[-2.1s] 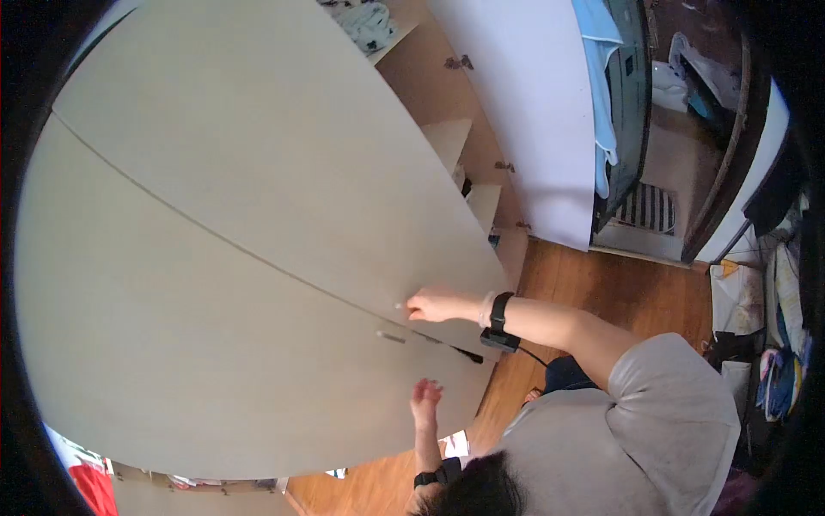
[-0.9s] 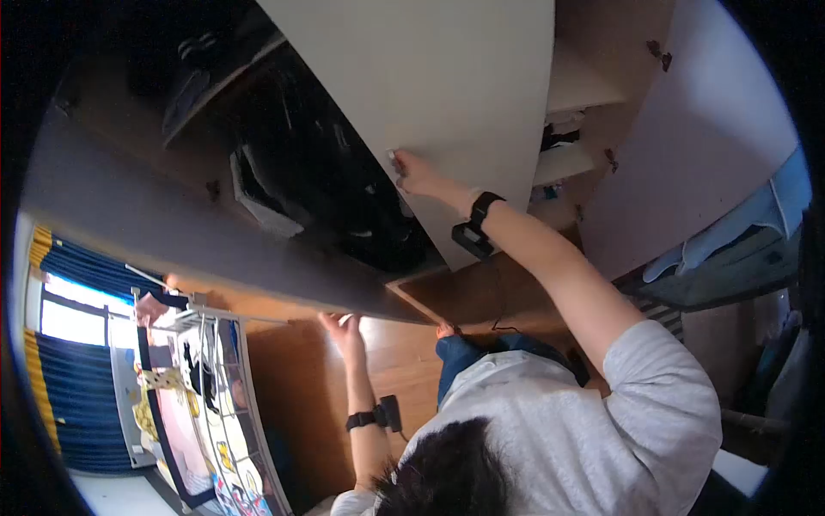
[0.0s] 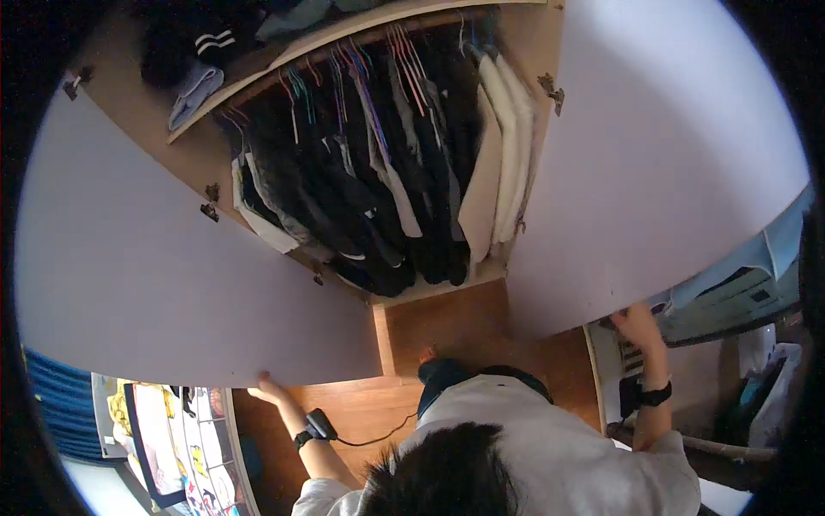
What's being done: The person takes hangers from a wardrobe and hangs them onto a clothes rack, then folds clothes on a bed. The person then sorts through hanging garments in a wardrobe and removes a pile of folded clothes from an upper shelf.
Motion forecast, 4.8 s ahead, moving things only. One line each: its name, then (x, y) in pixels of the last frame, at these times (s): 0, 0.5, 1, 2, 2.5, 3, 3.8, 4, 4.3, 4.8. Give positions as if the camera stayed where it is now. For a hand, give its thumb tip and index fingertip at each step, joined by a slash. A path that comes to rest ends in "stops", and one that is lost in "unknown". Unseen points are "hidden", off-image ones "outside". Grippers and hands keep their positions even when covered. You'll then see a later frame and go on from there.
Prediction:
cream wardrobe door: (181, 284) (142, 279) stops
cream wardrobe door: (657, 181) (544, 130) (544, 130) (544, 130) (544, 130) (544, 130) (544, 130) (657, 161) (651, 174) (630, 208)
bunch of dark clothes on hangers: (374, 181) (374, 181) (328, 140) (326, 133) (343, 131) (359, 122) (316, 139) (326, 148) (330, 180) (330, 180)
black garment on hanger: hidden hidden hidden (362, 154) (369, 159) (431, 101) (430, 126) stops
left hand: (259, 373)/(262, 371) (350, 249)/(328, 246) (324, 161)/(292, 145) (275, 178)/(263, 166) (284, 176)/(270, 164) (323, 160)/(308, 141) (301, 175)/(282, 157) (303, 179)/(286, 165) (310, 233)/(290, 226) (356, 327)/(349, 313)
right hand: (614, 312)/(614, 297) (486, 338)/(484, 320) (426, 91)/(445, 62) (324, 131)/(338, 107) (345, 126)/(354, 108) (418, 98)/(424, 81) (632, 241)/(659, 226) (652, 305)/(661, 299) (598, 293)/(600, 285) (573, 297)/(571, 284)

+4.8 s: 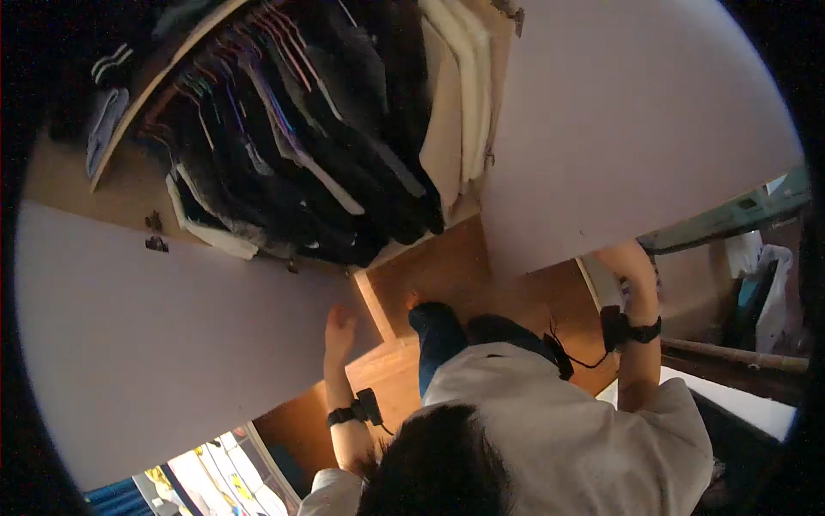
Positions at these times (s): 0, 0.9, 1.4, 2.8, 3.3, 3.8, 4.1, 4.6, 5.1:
cream wardrobe door: (168, 348) (148, 355) (145, 149) (213, 71) (208, 69) hidden hidden hidden hidden
cream wardrobe door: (632, 135) (402, 72) (385, 50) (380, 76) (385, 54) (403, 41) stops
left hand: (351, 319)/(339, 304) (258, 400)/(261, 382) (321, 181)/(335, 193) (323, 158)/(332, 168) (319, 151)/(329, 161) (343, 243)/(343, 249) (356, 283)/(360, 291) (366, 354)/(369, 358) (334, 417)/(342, 416)
right hand: (590, 241)/(584, 226) (359, 147)/(361, 144) (363, 144)/(360, 144) (370, 155)/(378, 157) (358, 152)/(360, 151) (569, 160)/(583, 153) (690, 168)/(706, 171) (677, 166)/(648, 66) unknown

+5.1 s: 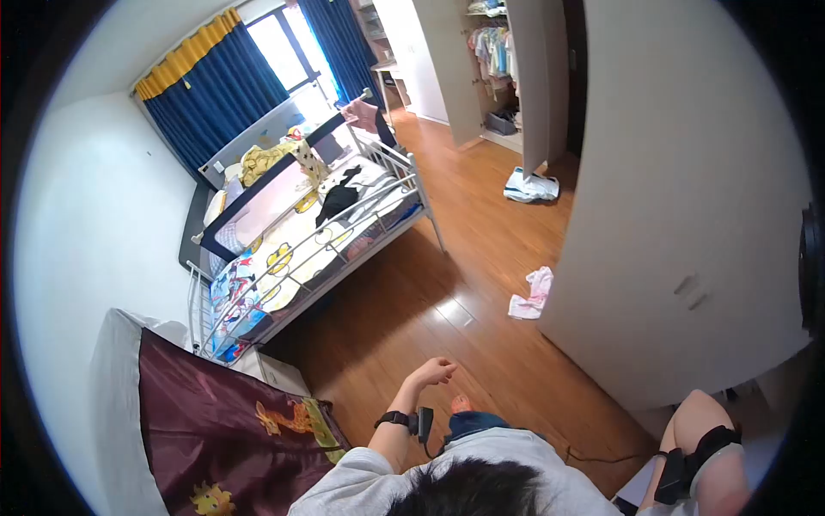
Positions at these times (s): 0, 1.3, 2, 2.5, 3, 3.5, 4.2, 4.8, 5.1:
left hand: (457, 364)/(453, 369) (204, 183)/(186, 157) (310, 84)/(299, 65) (375, 67)/(373, 61) (451, 131)/(452, 136) (442, 137)/(442, 138) (431, 136)/(432, 142) (427, 146)/(429, 151) (430, 135)/(431, 140)

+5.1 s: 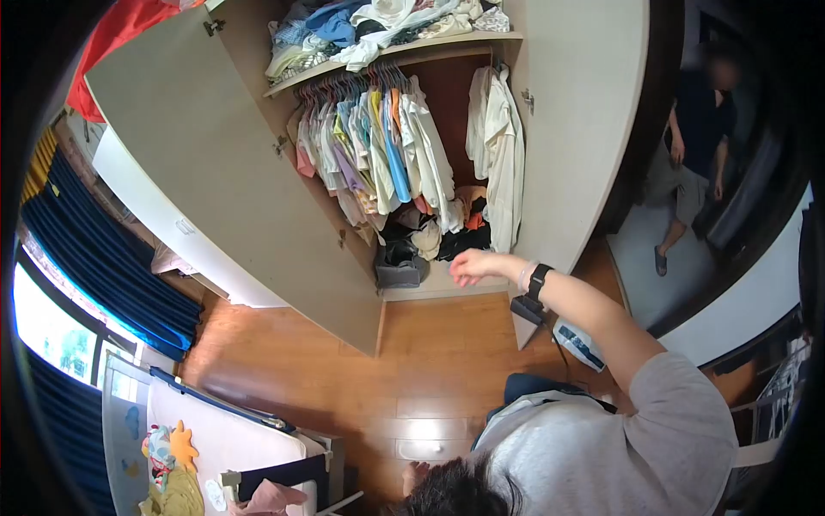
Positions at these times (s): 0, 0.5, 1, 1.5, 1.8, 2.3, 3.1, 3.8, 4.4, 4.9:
white shirt on blue hanger: (436, 155) (433, 147) (450, 129) (460, 112) (449, 98) hidden hidden hidden (438, 128) (431, 128)
cream patterned top on hanger: hidden (427, 150) (427, 150) (427, 150) (431, 151) (472, 126) (463, 133) (471, 123) (429, 133) (427, 131)
pink frilled top on hanger: hidden hidden hidden hidden hidden (431, 120) (446, 120) (456, 114) (423, 127) (424, 128)
left hand: (415, 458)/(419, 458) (398, 388)/(405, 392) (375, 329)/(380, 335) (365, 284)/(369, 288) (364, 295)/(369, 300) (356, 300)/(361, 307) (355, 308)/(361, 313) (361, 283)/(366, 287) (359, 287)/(363, 293) (356, 301)/(362, 305)
right hand: (453, 271)/(451, 274) (416, 113)/(418, 109) (459, 97)/(456, 92) (478, 86)/(478, 83) (404, 99)/(411, 88) (473, 92)/(475, 88) (457, 91)/(462, 84) (457, 84)/(471, 78) (426, 87)/(437, 90) (422, 83)/(421, 85)

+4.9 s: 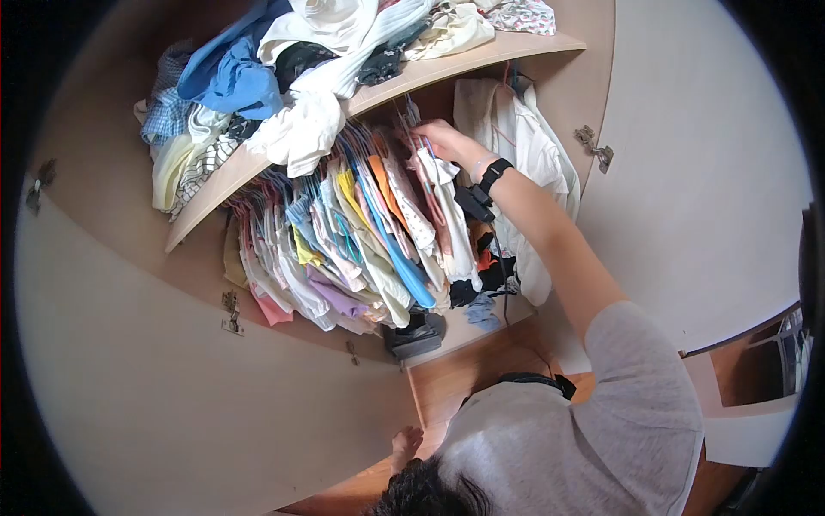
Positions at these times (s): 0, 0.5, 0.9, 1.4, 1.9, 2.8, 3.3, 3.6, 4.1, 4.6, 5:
white shirt on blue hanger: (454, 213) (498, 216) (516, 158) hidden hidden hidden hidden hidden hidden hidden hidden
cream patterned top on hanger: (445, 217) (489, 204) (504, 153) hidden hidden hidden hidden hidden hidden hidden hidden
pink frilled top on hanger: (432, 206) (464, 174) (478, 149) hidden hidden hidden hidden hidden hidden hidden hidden
white floral top on hanger: (410, 206) (410, 206) (415, 209) (447, 168) (489, 168) stops
plain cream top on hanger: hidden hidden hidden (435, 211) (419, 224) (442, 170) stops
pale pink hanger: hidden hidden hidden hidden hidden (404, 205) (411, 259) (406, 370) (370, 412) (375, 401) (378, 410)
orange garment on hanger: (385, 187) (385, 187) (385, 187) (385, 187) (385, 187) (385, 187) (385, 187) (385, 187) (427, 183) (470, 144) (470, 144)
small cream garment on hanger: hidden hidden hidden hidden hidden hidden hidden hidden (386, 170) (390, 178) (442, 173)
left hand: (408, 427)/(414, 425) (412, 432)/(418, 430) (409, 428)/(414, 427) (417, 432)/(423, 431) (415, 424)/(419, 422) (409, 418)/(415, 418) (379, 328)/(361, 305) (352, 337)/(388, 340) (330, 401)/(353, 395) (338, 393)/(359, 390) (340, 395)/(360, 390)
right hand: (411, 132)/(409, 136) (475, 109)/(474, 109) (387, 168)/(393, 142) (455, 145)/(444, 137) (394, 169)/(394, 151) (381, 172)/(386, 163) (401, 293)/(408, 279) (402, 326)/(402, 314) (421, 135)/(427, 121) (373, 162)/(376, 161) (439, 131)/(437, 129)

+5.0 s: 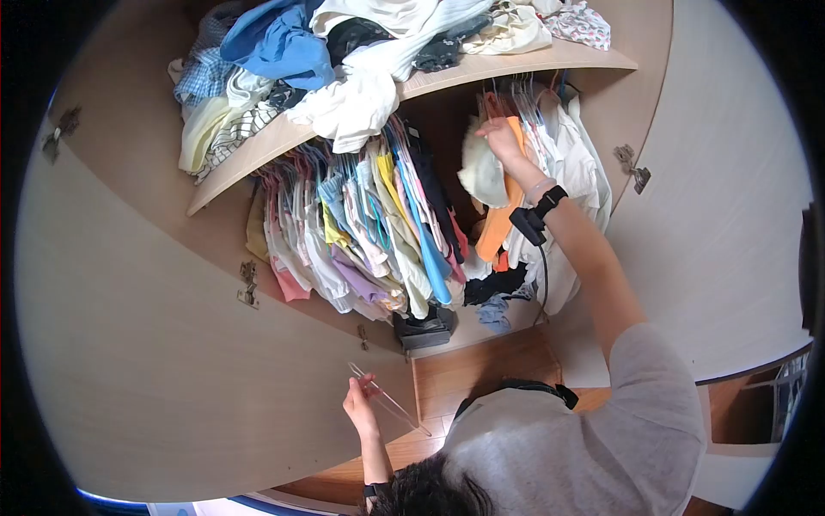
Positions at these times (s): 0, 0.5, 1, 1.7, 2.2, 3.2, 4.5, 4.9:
pale pink hanger: (387, 400) (394, 394) (392, 403) (395, 400) (396, 399) (454, 326) (405, 427) (408, 427)
small cream garment on hanger: (481, 170) (486, 152) hidden hidden hidden hidden hidden hidden
navy and cream garment on hanger: (432, 193) (434, 204) (499, 178) (502, 158) stops
bright pink garment on hanger: (458, 243) (458, 243) (458, 243) (468, 214) (493, 217) stops
pale lilac hanger: hidden hidden hidden hidden (446, 155) (458, 297) (410, 420) (414, 423)
light gray garment on hanger: hidden hidden (424, 180) (424, 180) (424, 180) (424, 180) (473, 146) (473, 152)
left hand: (351, 380)/(371, 377) (355, 373)/(376, 370) (351, 383)/(372, 379) (355, 379)/(376, 376) (355, 376)/(376, 376) (424, 285)/(423, 266) (344, 387)/(340, 371) (353, 379)/(349, 364)
right hand: (482, 127)/(480, 125) (401, 155)/(407, 154) (500, 122)/(508, 123) (461, 146)/(458, 141) (438, 146)/(445, 125) (465, 289)/(458, 281) (470, 125)/(477, 115) (410, 172)/(420, 145)

